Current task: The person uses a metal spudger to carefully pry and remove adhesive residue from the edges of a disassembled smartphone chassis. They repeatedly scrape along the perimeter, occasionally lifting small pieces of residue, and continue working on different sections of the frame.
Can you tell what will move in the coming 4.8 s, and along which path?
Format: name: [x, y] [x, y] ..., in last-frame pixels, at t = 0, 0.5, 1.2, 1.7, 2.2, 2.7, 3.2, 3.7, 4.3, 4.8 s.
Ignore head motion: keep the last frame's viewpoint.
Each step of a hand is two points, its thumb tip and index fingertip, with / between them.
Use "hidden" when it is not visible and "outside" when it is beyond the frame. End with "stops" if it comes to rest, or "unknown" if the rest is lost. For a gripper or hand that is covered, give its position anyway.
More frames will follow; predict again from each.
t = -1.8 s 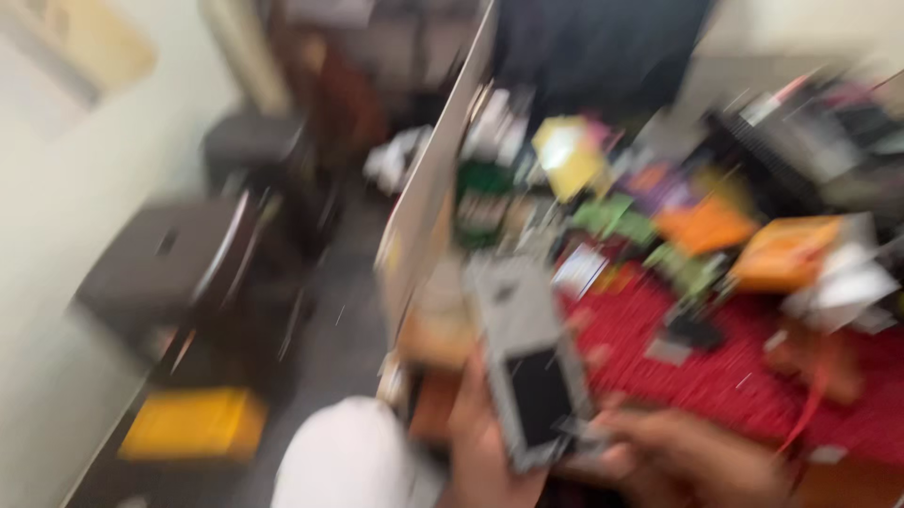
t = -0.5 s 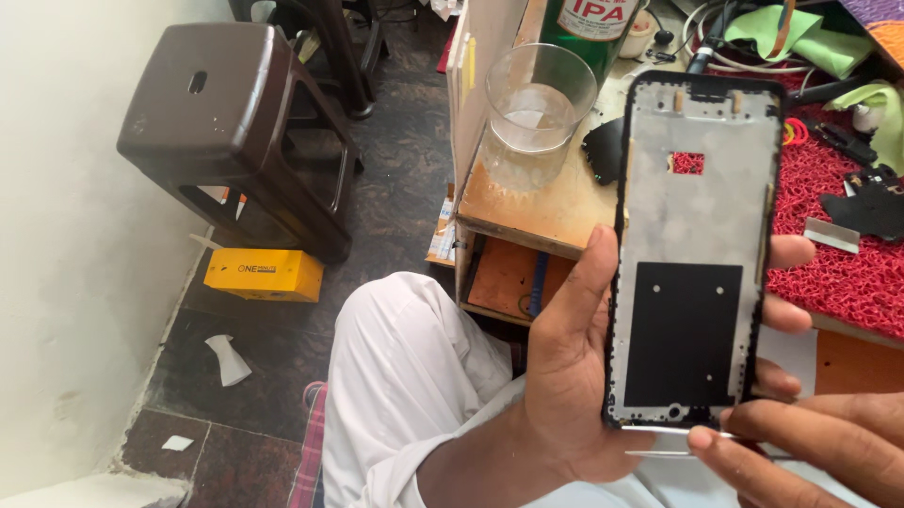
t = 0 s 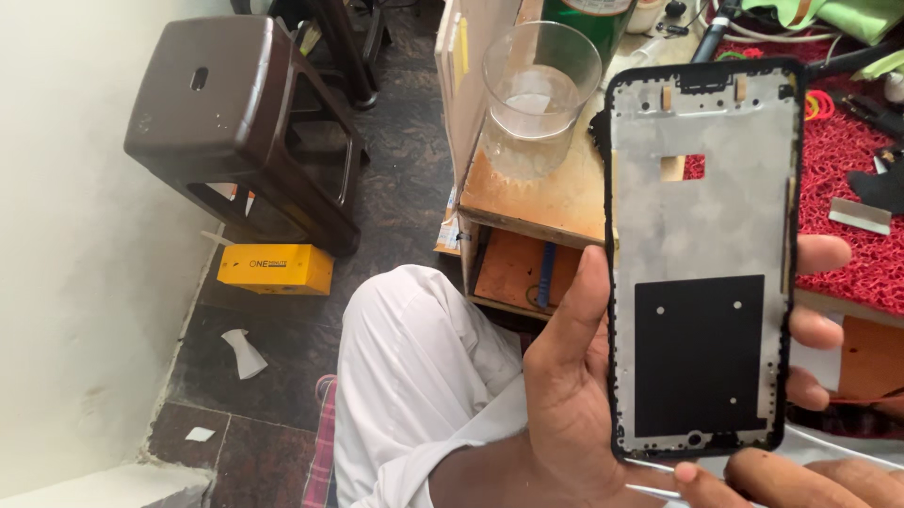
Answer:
silver and black smartphone chassis: [702, 265] [712, 273] [664, 259] [676, 262] [684, 264] [666, 254] [695, 265] [715, 268] [733, 276] [715, 267]
metal tweezers: [706, 487] [652, 494] [684, 500] [755, 482] [813, 462] [900, 486] [883, 488] [885, 497] [860, 507] [850, 495]
left hand: [583, 265]/[756, 255] [586, 298]/[675, 298] [553, 276]/[705, 270] [550, 280]/[703, 257] [557, 262]/[712, 229] [546, 237]/[729, 225] [573, 237]/[748, 249] [593, 244]/[756, 272] [613, 246]/[777, 294] [594, 242]/[776, 288]
right hand: [712, 489]/[690, 457] [705, 494]/[693, 461] outside/[693, 492] [722, 464]/[752, 454] [821, 471]/[815, 452] [844, 479]/[835, 475] outside/[804, 480] outside/[800, 490] [777, 507]/[760, 479] [760, 485]/[743, 459]

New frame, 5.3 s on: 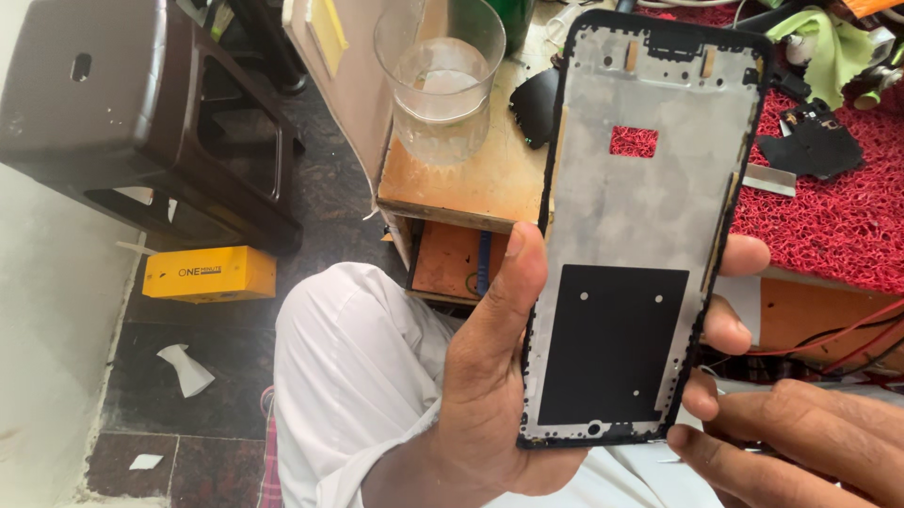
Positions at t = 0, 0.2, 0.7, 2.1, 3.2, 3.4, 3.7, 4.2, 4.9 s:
silver and black smartphone chassis: [633, 246] [637, 253] [643, 262] [689, 255] [654, 242] [705, 267] [646, 252] stops
metal tweezers: [756, 449] [750, 464] [801, 474] [720, 470] hidden hidden hidden [707, 476] [700, 443]
left hand: [509, 226]/[702, 264] [520, 232]/[700, 279] [511, 250]/[624, 255] [544, 249]/[742, 287] [525, 258]/[722, 292] [549, 256]/[783, 305] [508, 241]/[736, 285] [508, 244]/[696, 274] [530, 242]/[704, 276]
right hand: [688, 457]/[672, 434] [704, 479]/[682, 443] [748, 477]/[728, 436] [734, 463]/[731, 442] [699, 446]/[685, 432] [729, 454]/[719, 438] [763, 466]/[754, 451] [742, 474]/[737, 461] [725, 450]/[716, 429]

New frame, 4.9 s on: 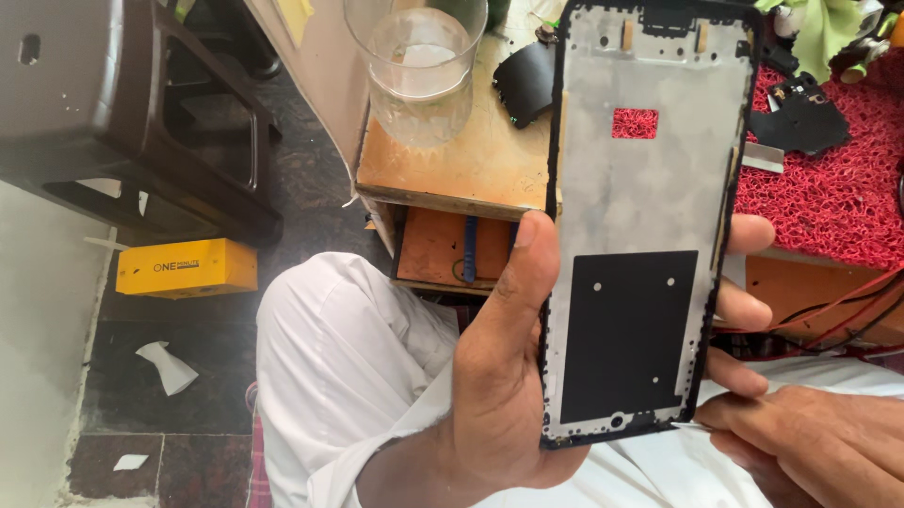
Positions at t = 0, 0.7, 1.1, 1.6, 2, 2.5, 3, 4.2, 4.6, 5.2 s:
silver and black smartphone chassis: [644, 231] [647, 221] [630, 221] [616, 220] [610, 208] [602, 215] [594, 195] [608, 206] [590, 203] [599, 202]
metal tweezers: [692, 425] [700, 411] [687, 401] [666, 403] [658, 391] [663, 379] [710, 371] [662, 383] [655, 371] [718, 381]
left hand: [518, 225]/[702, 256] [528, 211]/[694, 240] [510, 218]/[667, 250] [498, 213]/[656, 245] [492, 202]/[643, 213] [496, 212]/[652, 224] [491, 204]/[642, 211] [493, 199]/[647, 210] [481, 191]/[648, 217] [491, 194]/[649, 219]
right hand: [716, 431]/[707, 411] [700, 416]/[715, 392] [687, 411]/[697, 380] [671, 425]/[680, 401] [671, 424]/[673, 395] [683, 411]/[679, 367] [685, 383]/[686, 343] [681, 399]/[687, 362] [695, 391]/[679, 361] [681, 384]/[680, 353]

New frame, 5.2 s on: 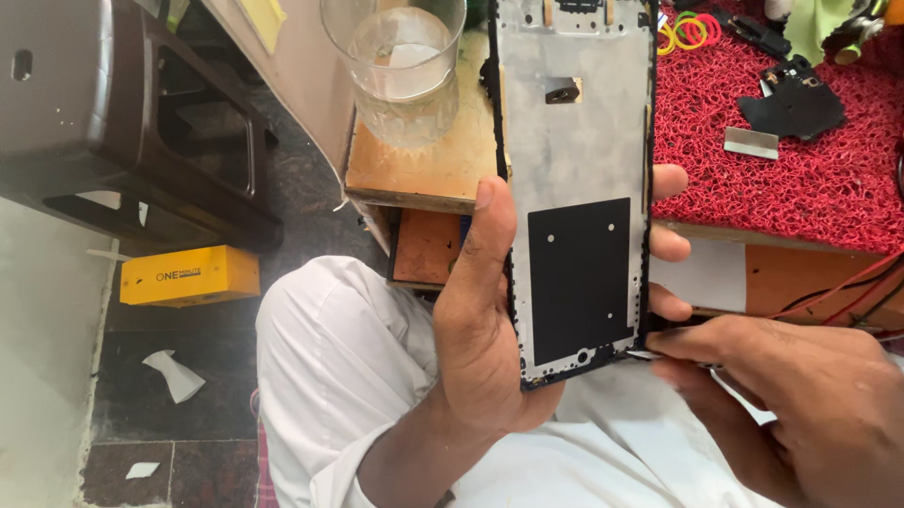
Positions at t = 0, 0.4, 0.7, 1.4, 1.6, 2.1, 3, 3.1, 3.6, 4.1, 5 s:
silver and black smartphone chassis: [578, 192] [581, 189] [569, 180] [572, 179] [582, 184] [568, 191] [567, 184] [566, 183] [574, 183] [567, 183] [559, 164]
metal tweezers: [710, 370] [652, 353] [645, 340] [645, 343] [648, 349] [642, 356] [686, 351] [692, 350] [647, 350] [639, 348] [644, 310]
left hand: [470, 188]/[628, 207] [475, 185]/[635, 204] [467, 178]/[628, 196] [465, 181]/[624, 198] [472, 193]/[628, 206] [458, 203]/[621, 204] [457, 189]/[629, 196] [456, 187]/[628, 191] [462, 201]/[630, 197] [453, 196]/[625, 198] [459, 199]/[630, 144]
right hand: [674, 373]/[671, 343] [677, 367]/[679, 342] [676, 351]/[664, 317] [666, 355]/[666, 314] [666, 366]/[659, 322] [672, 371]/[663, 332] [664, 361]/[660, 326] [664, 356]/[673, 319] [677, 373]/[669, 328] [666, 361]/[676, 331] [659, 320]/[670, 295]

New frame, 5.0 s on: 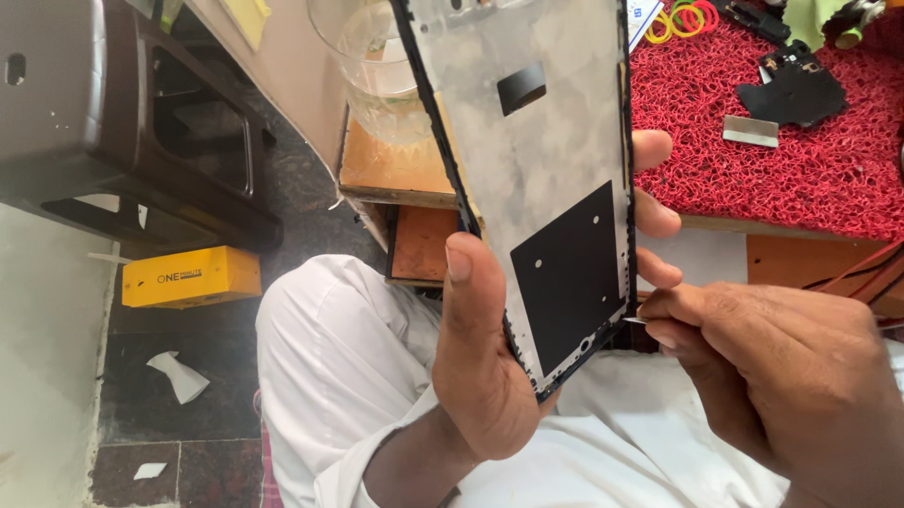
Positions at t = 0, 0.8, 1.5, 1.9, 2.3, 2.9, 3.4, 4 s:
silver and black smartphone chassis: [545, 186] [540, 184] [526, 186] [495, 199] [481, 191] [474, 186] [483, 189] [487, 186]
metal tweezers: [640, 322] [636, 310] [686, 309] [685, 332] [692, 336] [688, 335] [687, 331] [692, 324]
left hand: [438, 232]/[621, 159] [428, 236]/[608, 165] [417, 246]/[585, 154] [397, 268]/[572, 172] [377, 250]/[551, 159] [372, 255]/[551, 164] [370, 245]/[567, 169] [381, 236]/[563, 161]
right hand: [655, 332]/[665, 307] [665, 330]/[660, 299] [659, 322]/[669, 293] [650, 331]/[674, 308] [640, 321]/[650, 301] [644, 331]/[655, 299] [657, 329]/[657, 297] [652, 323]/[660, 294]

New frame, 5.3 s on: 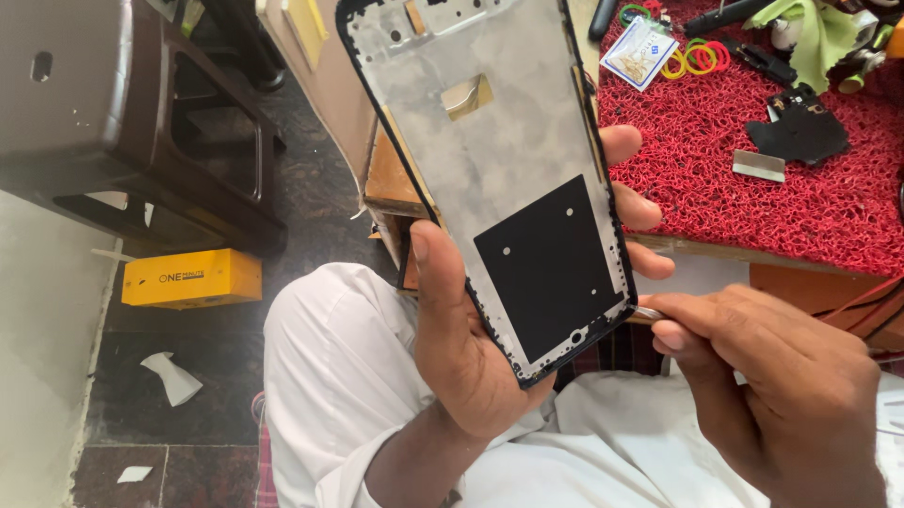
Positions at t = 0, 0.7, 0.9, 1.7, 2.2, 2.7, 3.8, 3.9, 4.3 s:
silver and black smartphone chassis: [506, 186] [512, 188] [512, 189] [504, 186] [501, 187] [506, 189] [514, 204] [517, 204] [521, 209]
metal tweezers: [664, 317] [689, 333] [658, 323] [646, 334] [676, 335] [678, 336] [683, 356] stops
left hand: [403, 229]/[596, 163] [404, 230]/[587, 171] [404, 229]/[586, 172] [395, 224]/[589, 173] [394, 227]/[587, 172] [399, 230]/[587, 171] [403, 249]/[602, 175] [409, 258]/[606, 173] [409, 254]/[607, 174]
right hand: [662, 326]/[664, 300] [653, 327]/[680, 300] [665, 326]/[677, 306] [645, 352]/[653, 316] [657, 343]/[667, 314] [659, 348]/[664, 312] [647, 358]/[663, 338] [653, 358]/[661, 338] [649, 363]/[669, 343]

